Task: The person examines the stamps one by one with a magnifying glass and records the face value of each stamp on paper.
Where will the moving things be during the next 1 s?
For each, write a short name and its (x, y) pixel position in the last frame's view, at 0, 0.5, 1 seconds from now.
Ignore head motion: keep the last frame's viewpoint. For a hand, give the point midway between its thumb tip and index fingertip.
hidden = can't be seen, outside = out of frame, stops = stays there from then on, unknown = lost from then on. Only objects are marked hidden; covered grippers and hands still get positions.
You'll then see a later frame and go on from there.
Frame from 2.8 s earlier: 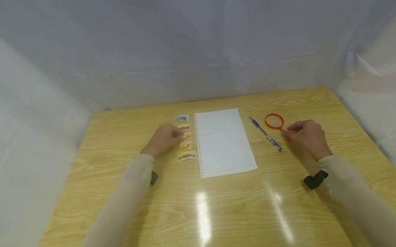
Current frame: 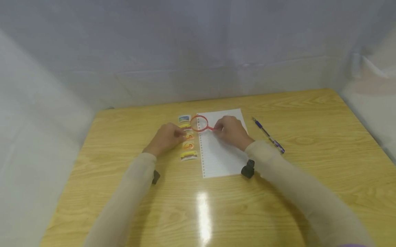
red magnifying glass: (204, 126) (199, 131) (198, 132)
right hand: (209, 130) (205, 135) (204, 137)

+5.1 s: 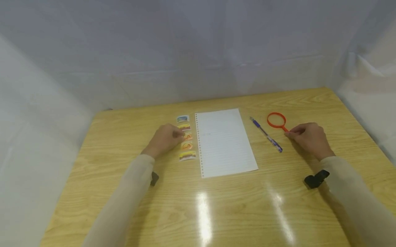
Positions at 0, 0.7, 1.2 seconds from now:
left hand: (180, 136) (189, 137) (202, 145)
right hand: (279, 134) (276, 130) (267, 134)

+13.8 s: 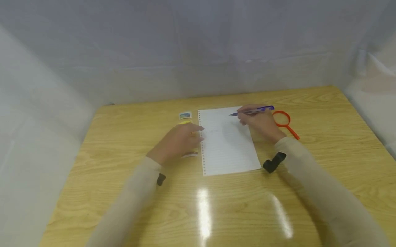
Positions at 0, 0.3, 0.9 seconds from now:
blue ballpoint pen: (252, 111) (257, 110) (266, 112)
left hand: (198, 133) (190, 127) (181, 123)
right hand: (231, 115) (236, 113) (248, 111)

